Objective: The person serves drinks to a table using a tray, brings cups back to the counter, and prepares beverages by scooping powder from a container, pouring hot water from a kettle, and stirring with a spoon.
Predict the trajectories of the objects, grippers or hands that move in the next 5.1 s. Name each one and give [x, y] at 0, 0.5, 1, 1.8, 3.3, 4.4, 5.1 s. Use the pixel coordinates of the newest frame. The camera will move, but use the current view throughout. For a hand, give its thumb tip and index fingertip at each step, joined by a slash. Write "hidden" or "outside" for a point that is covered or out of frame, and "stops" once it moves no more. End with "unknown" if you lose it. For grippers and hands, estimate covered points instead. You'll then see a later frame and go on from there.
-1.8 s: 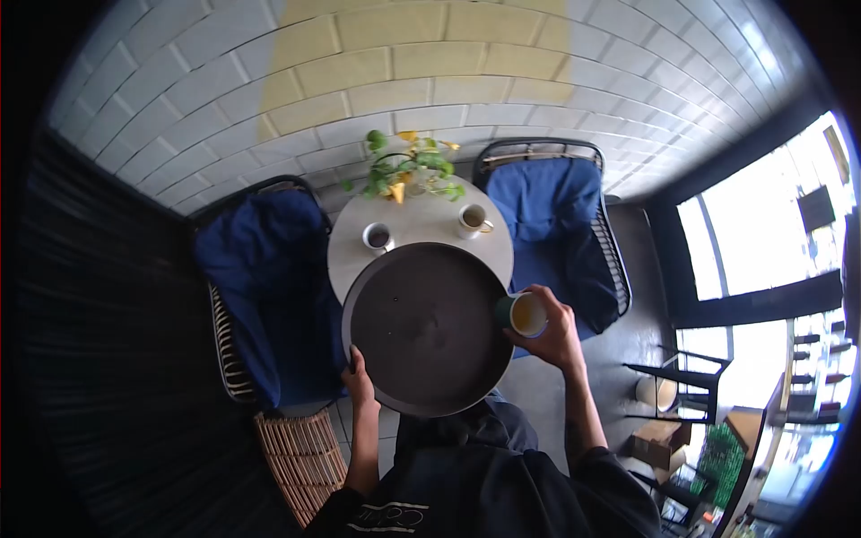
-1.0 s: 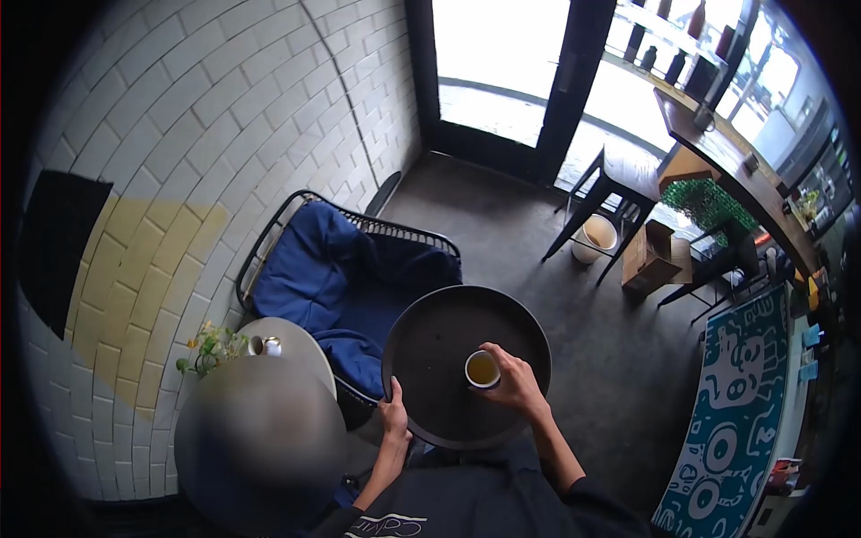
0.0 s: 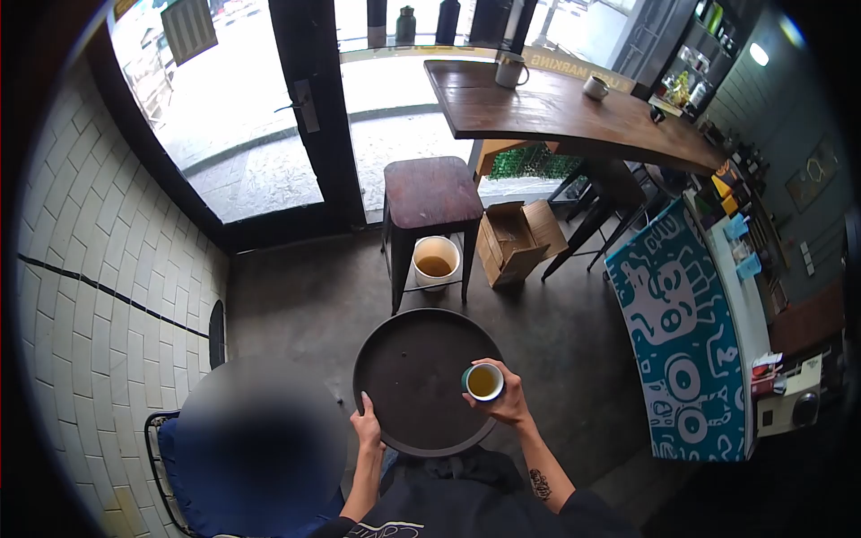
round dark serving tray: [429, 382] [357, 358] [439, 370] [449, 363] [590, 379] [715, 471] [734, 492]
teal cup with white inside: [483, 382] [451, 281] [441, 266] hidden [617, 387] [712, 476] [731, 496]
left hand: [362, 392]/[377, 395] [308, 387]/[318, 394] [401, 401]/[412, 426] [416, 394]/[427, 412] [542, 360]/[542, 374] [722, 430]/[715, 437] [744, 461]/[736, 462]
right hand: [465, 395]/[477, 364] [438, 291]/[448, 277] [431, 272]/[442, 265] [438, 263]/[444, 244] [602, 391]/[621, 377] [707, 515]/[701, 511] [726, 525]/[721, 523]

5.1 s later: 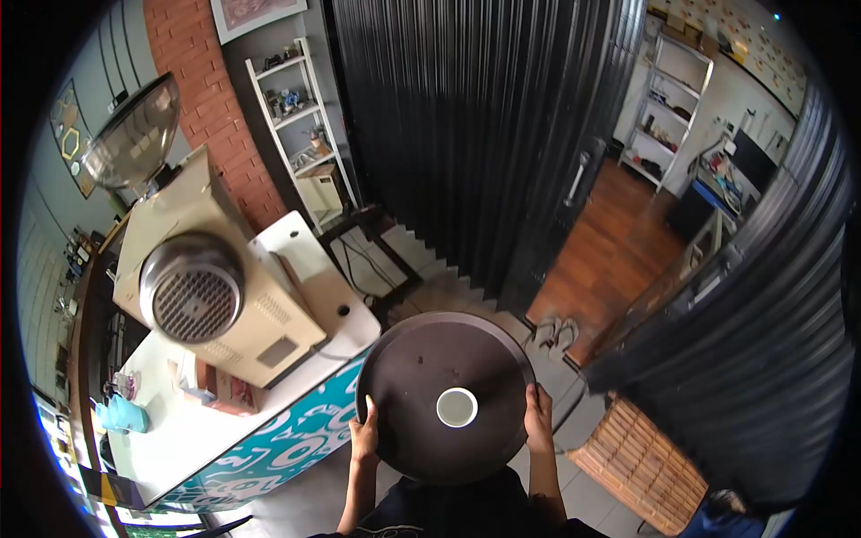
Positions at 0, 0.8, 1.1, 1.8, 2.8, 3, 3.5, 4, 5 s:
round dark serving tray: [447, 398] [449, 229] [430, 193] [377, 163] [281, 164] [262, 174] [212, 202] [193, 222] [186, 220]
teal cup with white inside: [456, 408] [462, 232] [443, 192] [386, 161] [287, 159] [267, 170] [218, 199] [197, 220] [188, 212]
left hand: [372, 399]/[380, 406] [399, 231]/[402, 244] [389, 208]/[397, 218] [348, 177]/[357, 184] [270, 180]/[278, 183] [251, 195]/[261, 193] [196, 223]/[205, 224] [178, 244]/[187, 245] [173, 240]/[183, 250]
right hand: [532, 383]/[524, 394] [506, 214]/[503, 225] [475, 168]/[477, 179] [408, 140]/[409, 148] [290, 142]/[295, 146] [270, 154]/[274, 159] [229, 179]/[233, 186] [208, 200]/[210, 205] [191, 212]/[187, 206]

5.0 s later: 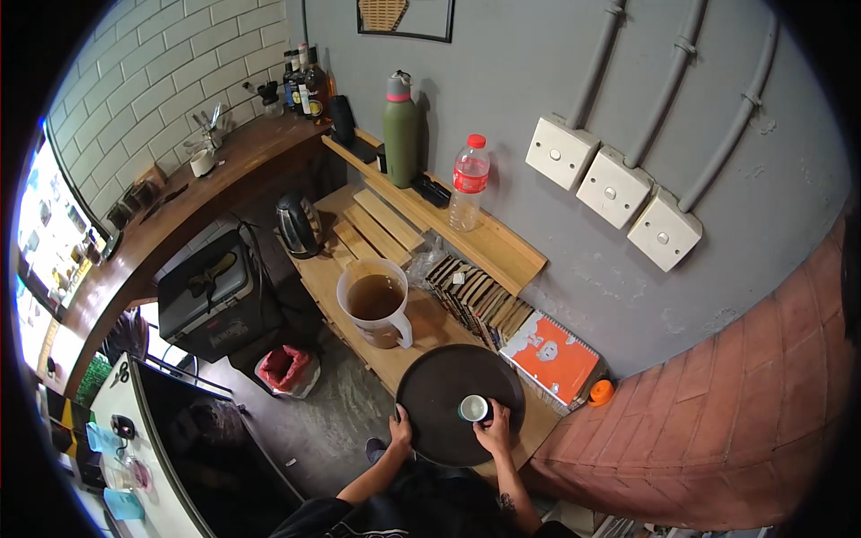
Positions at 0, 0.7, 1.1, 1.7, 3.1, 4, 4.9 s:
teal cup with white inside: [475, 410] [461, 409] [293, 459] outside outside hidden hidden
left hand: [399, 401]/[400, 411] [328, 451]/[338, 454] [252, 524]/[259, 519] outside outside unknown
right hand: [476, 422]/[491, 397] [444, 416]/[460, 403] [293, 470]/[292, 450] outside outside [115, 461]/[109, 455] [128, 470]/[136, 466]

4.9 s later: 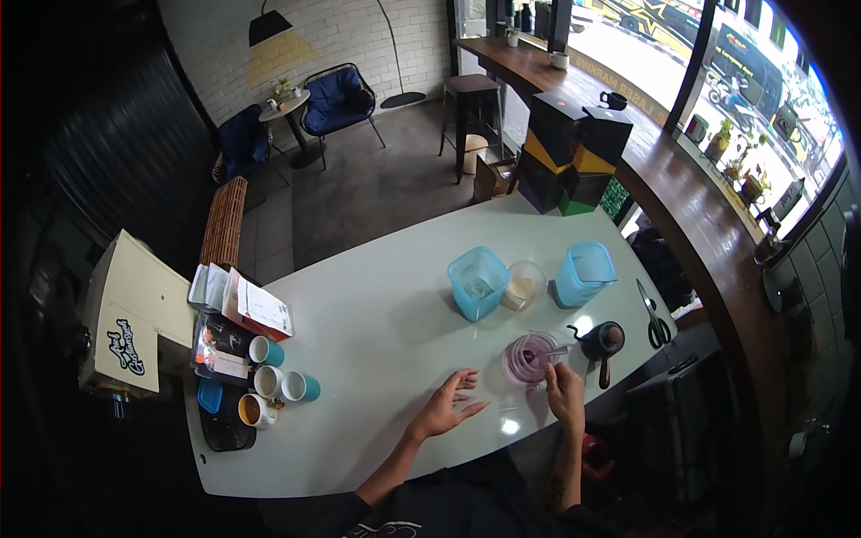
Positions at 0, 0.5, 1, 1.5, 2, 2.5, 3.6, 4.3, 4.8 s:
glass pitcher with purple drink: [530, 359] [520, 372] stops
metal spoon: [549, 354] [533, 369] [538, 367] [536, 371] [531, 367] [538, 357] [539, 359] [540, 361] [536, 367]
left hand: [485, 406]/[477, 375] [535, 392]/[521, 339] [539, 397]/[525, 350] [537, 396]/[529, 353] [542, 396]/[527, 353] [546, 398]/[526, 352] [544, 400]/[525, 352] [538, 396]/[528, 349] [536, 398]/[526, 349]
right hand: [548, 365]/[554, 380] [536, 384]/[540, 388] [552, 361]/[558, 357] [550, 366]/[547, 359] [545, 365]/[539, 358] [550, 360]/[545, 353] [552, 358]/[548, 354] [549, 363]/[540, 354] [546, 372]/[538, 366]

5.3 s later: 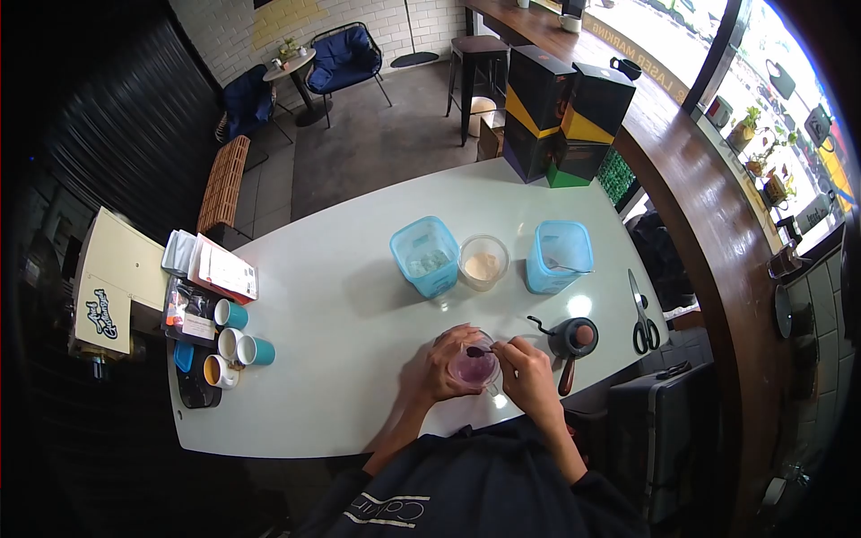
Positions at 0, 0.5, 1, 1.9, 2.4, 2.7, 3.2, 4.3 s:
teal cup with white inside: [230, 315] [230, 315] [230, 315] [230, 315] [230, 315] [230, 315] [231, 312] [285, 327]
glass pitcher with purple drink: [472, 363] [472, 361] [474, 360] [452, 357] [418, 367] stops
metal spoon: [484, 351] [481, 363] [485, 351] [462, 356] [462, 355] [439, 360] stops
left hand: [487, 391]/[478, 338] [486, 384]/[482, 336] [485, 381]/[480, 334] [471, 378]/[440, 327] [276, 360]/[266, 350] [229, 344]/[215, 334] [240, 313]/[218, 295] [292, 338]/[279, 307]
right hand: [498, 354]/[494, 348] [495, 357]/[494, 354] [505, 348]/[505, 345] [467, 361]/[482, 349] [464, 353]/[469, 365] [446, 354]/[451, 368] [447, 354]/[449, 369] [443, 358]/[454, 374]

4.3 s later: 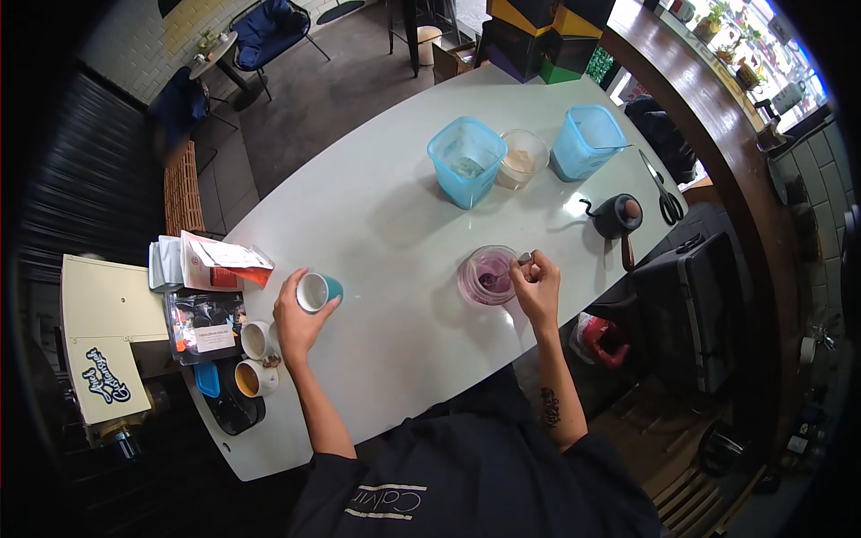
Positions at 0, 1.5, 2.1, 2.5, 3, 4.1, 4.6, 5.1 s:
teal cup with white inside: [319, 292] [426, 298] stops
left hand: [333, 301]/[306, 271] [449, 312]/[421, 277] stops

